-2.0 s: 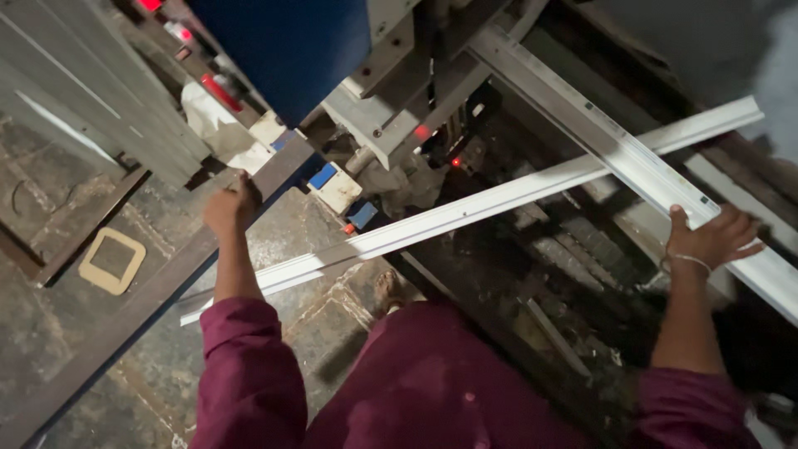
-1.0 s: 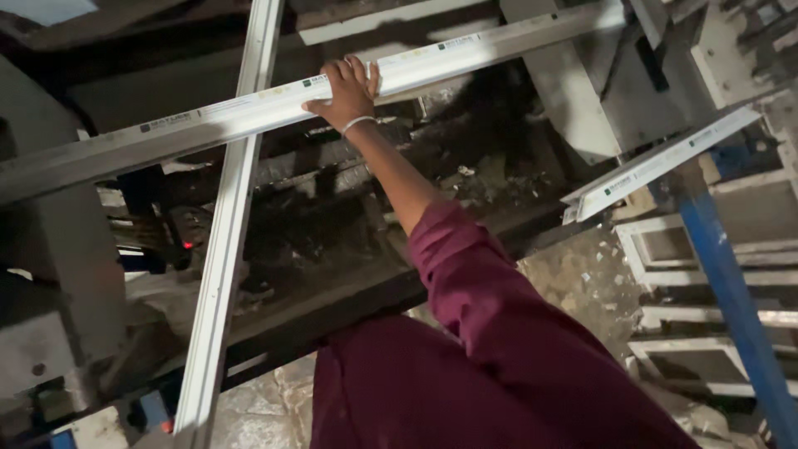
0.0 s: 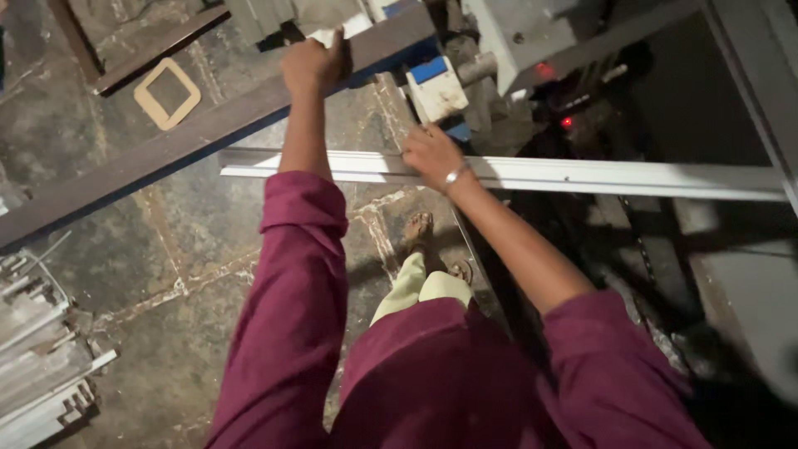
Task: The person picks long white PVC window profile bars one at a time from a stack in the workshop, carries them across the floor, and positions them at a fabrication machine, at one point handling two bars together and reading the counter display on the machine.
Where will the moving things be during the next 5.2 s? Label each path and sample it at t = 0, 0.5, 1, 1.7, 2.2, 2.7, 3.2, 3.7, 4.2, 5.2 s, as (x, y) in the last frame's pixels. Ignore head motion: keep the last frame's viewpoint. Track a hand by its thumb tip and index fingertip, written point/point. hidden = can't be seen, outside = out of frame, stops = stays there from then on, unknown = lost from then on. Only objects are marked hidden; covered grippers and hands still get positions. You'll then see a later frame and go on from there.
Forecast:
left hand: (351, 14)/(322, 54) (347, 25)/(325, 62) (348, 29)/(326, 67) (347, 27)/(323, 63) (346, 32)/(324, 63) (410, 117)/(399, 86) (420, 175)/(424, 157) (395, 216)/(396, 206) (665, 270)/(730, 255) outside
right hand: (417, 160)/(414, 159) (407, 171)/(402, 153) (397, 153)/(401, 152) (400, 144)/(400, 126) (401, 158)/(412, 149) (511, 296)/(522, 283) (787, 241)/outside (774, 238)/outside (589, 435)/(607, 430) outside

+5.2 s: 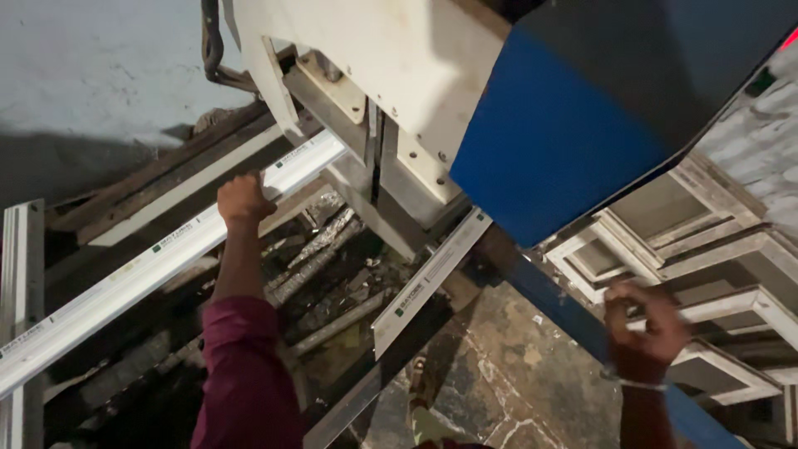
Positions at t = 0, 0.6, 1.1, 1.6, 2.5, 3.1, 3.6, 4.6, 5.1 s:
long white PVC profile with printed film: (94, 303) (112, 293) (101, 311) (101, 318) (104, 305) (48, 339) stops
left hand: (267, 207)/(254, 186) (272, 211)/(253, 191) (274, 200)/(264, 183) (273, 202)/(263, 182) (283, 179)/(277, 156) outside outside outside outside
right hand: (616, 296)/(620, 292) (645, 184)/(669, 141) (678, 192)/(673, 193) (682, 197)/(680, 193) unknown

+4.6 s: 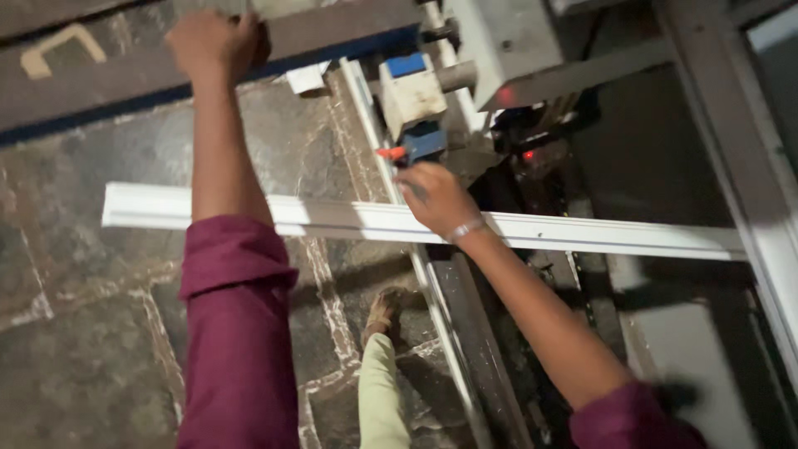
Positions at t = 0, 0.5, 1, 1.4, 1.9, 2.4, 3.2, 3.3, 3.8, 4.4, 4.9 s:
long white PVC profile with printed film: (767, 237) (767, 237) (767, 237) (767, 237) (792, 343) outside (791, 375) (780, 366) outside outside outside
left hand: outside/(226, 14) outside/(226, 31) outside/(240, 31) (252, 1)/(234, 26) (239, 7)/(222, 25) unknown
right hand: (409, 191)/(403, 184) (358, 146)/(353, 132) (355, 156)/(372, 137) (623, 268)/(673, 260) (773, 368)/outside outside outside outside outside outside outside

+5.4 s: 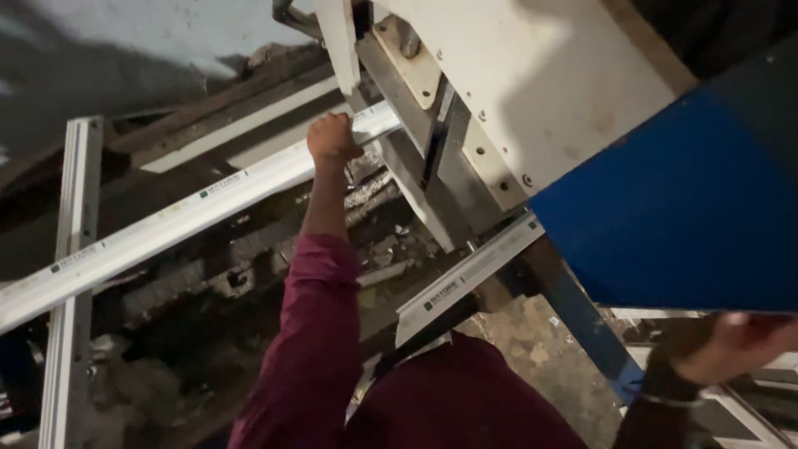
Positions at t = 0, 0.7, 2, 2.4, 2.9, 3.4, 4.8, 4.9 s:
long white PVC profile with printed film: (137, 239) (150, 229) (170, 242) stops
short white mitred PVC profile with small logos: (469, 277) (469, 277) (480, 328) (444, 422) (462, 395) (486, 377) (513, 383) (515, 387)
short white mitred PVC profile with large BAYDEE lettering: hidden hidden (456, 286) (432, 399) (459, 360) (485, 329) (503, 321) (504, 323)
left hand: (356, 155)/(343, 131) (353, 154)/(327, 112) (362, 385)/(342, 357) outside outside/(391, 427) (489, 436)/(443, 387) (524, 440)/(466, 398) (524, 439)/(468, 399)
right hand: (723, 302)/(722, 287) (457, 362)/(452, 348) (464, 379)/(450, 375) (460, 326)/(435, 328) (468, 291)/(444, 299) (481, 368)/(455, 357) (497, 391)/(478, 385) (497, 392)/(478, 392)

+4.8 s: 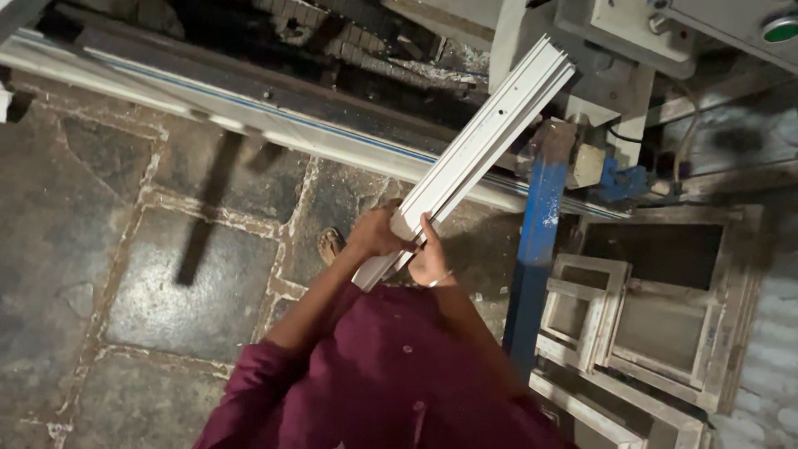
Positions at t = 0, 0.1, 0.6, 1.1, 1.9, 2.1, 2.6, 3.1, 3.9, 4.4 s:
short white mitred PVC profile with small logos: (464, 156) (464, 156) (465, 156) (473, 146) (467, 145) (475, 149) (471, 149) (464, 150) (448, 141) (433, 140)
short white mitred PVC profile with large BAYDEE lettering: (478, 168) (478, 169) (479, 168) (486, 159) (511, 171) (534, 177) (557, 190) (561, 212) (763, 372) outside
left hand: (415, 252)/(400, 199) (416, 251)/(401, 202) (385, 279)/(377, 230) (386, 255)/(381, 206) (378, 254)/(394, 226) (398, 260)/(412, 251) (425, 255)/(429, 254) (416, 239)/(422, 206) (392, 238)/(389, 214) (364, 240)/(379, 215)
right hand: (424, 217)/(412, 212) (425, 216)/(408, 214) (427, 211)/(405, 211) (441, 195)/(416, 191) (488, 224)/(467, 209) (512, 243)/(506, 216) (541, 262)/(520, 241) (539, 288)/(522, 277) (623, 390)/(614, 345) outside

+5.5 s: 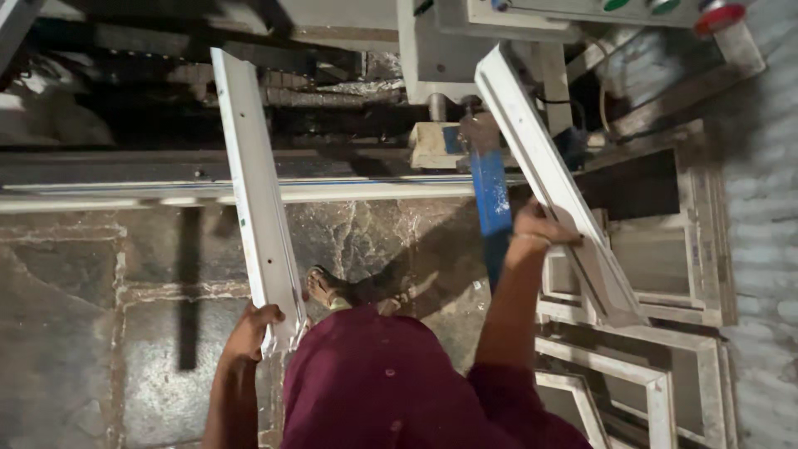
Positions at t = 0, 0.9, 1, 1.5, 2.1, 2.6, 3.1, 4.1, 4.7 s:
short white mitred PVC profile with small logos: (258, 200) (262, 227) (266, 228) (265, 226) (271, 212) (281, 189) (292, 178) (287, 168) (348, 189)
short white mitred PVC profile with large BAYDEE lettering: (552, 190) (500, 142) (501, 142) (506, 144) (497, 131) (506, 107) (511, 119) (505, 115) (507, 136)
left hand: (277, 317)/(287, 297) (283, 317)/(304, 301) (285, 318)/(304, 303) (284, 318)/(295, 309) (289, 323)/(276, 292) (291, 307)/(268, 278) (274, 302)/(244, 261) (306, 282)/(269, 253) (258, 300)/(252, 256)
right hand: (601, 220)/(583, 181) (504, 157)/(487, 133) (499, 152)/(474, 138) (493, 210)/(523, 230) (478, 220)/(518, 225) (484, 167)/(520, 161) (501, 187)/(529, 184) (498, 162)/(515, 160) (501, 181)/(519, 177)

